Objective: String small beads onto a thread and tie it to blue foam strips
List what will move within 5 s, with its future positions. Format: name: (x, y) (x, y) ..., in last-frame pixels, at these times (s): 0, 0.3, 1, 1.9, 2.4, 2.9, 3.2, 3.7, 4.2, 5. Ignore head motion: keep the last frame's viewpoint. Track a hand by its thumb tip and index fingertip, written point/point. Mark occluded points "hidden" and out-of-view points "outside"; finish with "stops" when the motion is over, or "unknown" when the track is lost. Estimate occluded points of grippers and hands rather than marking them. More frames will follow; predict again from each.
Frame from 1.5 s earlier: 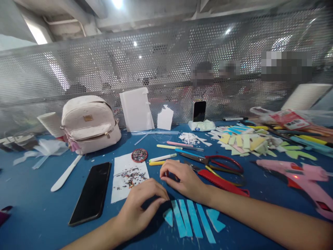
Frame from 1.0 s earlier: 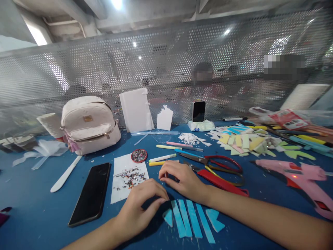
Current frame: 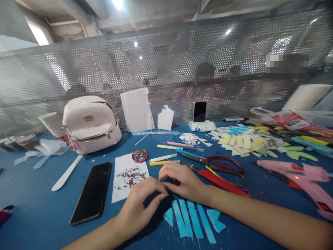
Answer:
left hand: (163, 193)/(168, 199) (162, 193)/(169, 199) (159, 188)/(164, 194) (140, 167)/(142, 169) (138, 172)/(140, 176) (135, 172)/(137, 175) (135, 173)/(138, 175) (138, 174)/(139, 177) (134, 173)/(140, 175) (133, 170)/(137, 173)

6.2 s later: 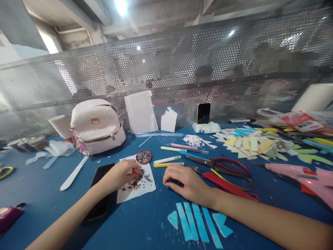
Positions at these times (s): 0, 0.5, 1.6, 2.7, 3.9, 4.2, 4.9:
left hand: (136, 174)/(139, 177) (135, 175)/(139, 177) (134, 172)/(137, 175) (133, 173)/(137, 176) (142, 171)/(145, 169) (154, 178)/(155, 178) (156, 184)/(154, 177)
right hand: (165, 182)/(166, 186) (166, 181)/(167, 186) (166, 182)/(167, 186) (166, 182)/(166, 186) (167, 180)/(167, 183) (166, 178)/(168, 181) (169, 175)/(170, 178)

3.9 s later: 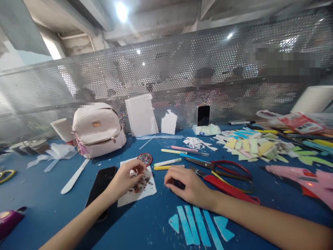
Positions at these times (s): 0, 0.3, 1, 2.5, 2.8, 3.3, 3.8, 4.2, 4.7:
left hand: (142, 174)/(146, 172) (155, 181)/(155, 181) (157, 187)/(155, 180) stops

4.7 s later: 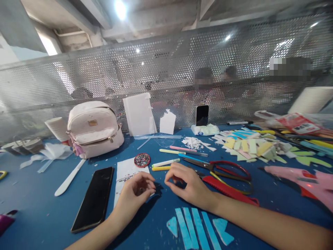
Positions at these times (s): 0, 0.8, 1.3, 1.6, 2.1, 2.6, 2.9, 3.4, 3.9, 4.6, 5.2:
left hand: (155, 190)/(154, 182) (155, 191)/(154, 183) (155, 190)/(154, 183) (155, 190)/(155, 184) (156, 192)/(157, 189) (160, 191)/(159, 191) (158, 191)/(163, 195) (161, 206)/(170, 213) (160, 202)/(168, 207) (131, 162)/(133, 162) (132, 165)/(131, 169)
right hand: (168, 181)/(169, 185) (168, 181)/(168, 185) (168, 180)/(169, 185) (168, 181)/(169, 186) (165, 187)/(167, 191) (164, 193)/(166, 195) (169, 177)/(170, 179) (164, 188)/(165, 190) (164, 191)/(164, 193) (167, 183)/(167, 187) (167, 185)/(167, 188)

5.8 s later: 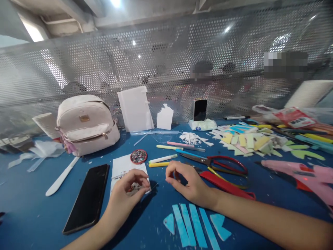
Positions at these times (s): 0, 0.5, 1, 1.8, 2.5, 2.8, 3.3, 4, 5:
thin red thread: hidden (175, 172) (176, 171) (176, 171) (174, 173) (174, 173) (171, 181) (166, 192) (182, 186)
left hand: (146, 186)/(147, 178) (145, 185)/(145, 181) (143, 185)/(144, 180) (144, 185)/(143, 180) (143, 182)/(140, 176) (142, 182)/(140, 175) (149, 191)/(150, 191) (160, 193)/(158, 194) (158, 192)/(163, 195)
right hand: (168, 177)/(169, 181) (169, 173)/(170, 177) (170, 171)/(171, 175) (170, 173)/(171, 176) (168, 175)/(169, 179) (167, 176)/(169, 180) (163, 188)/(166, 190) (163, 205)/(162, 194) (164, 178)/(166, 182)

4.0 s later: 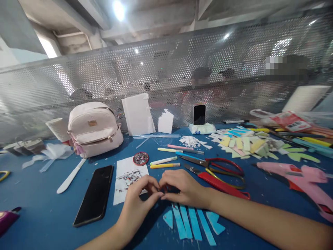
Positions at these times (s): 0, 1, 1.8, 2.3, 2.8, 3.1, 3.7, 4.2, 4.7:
thin red thread: (165, 190) (180, 184) (178, 186) (171, 181) (168, 180) stops
left hand: (160, 191)/(158, 192) (158, 190)/(163, 193) (159, 193)/(164, 200) (158, 191)/(163, 197) (155, 187)/(158, 193) (155, 188)/(157, 195) (157, 191)/(159, 199) (157, 190)/(158, 198) (156, 189)/(158, 197)
right hand: (162, 200)/(162, 192) (163, 177)/(165, 181) (162, 183)/(162, 187) (167, 165)/(162, 172) (169, 160)/(165, 168) (170, 161)/(165, 168) stops

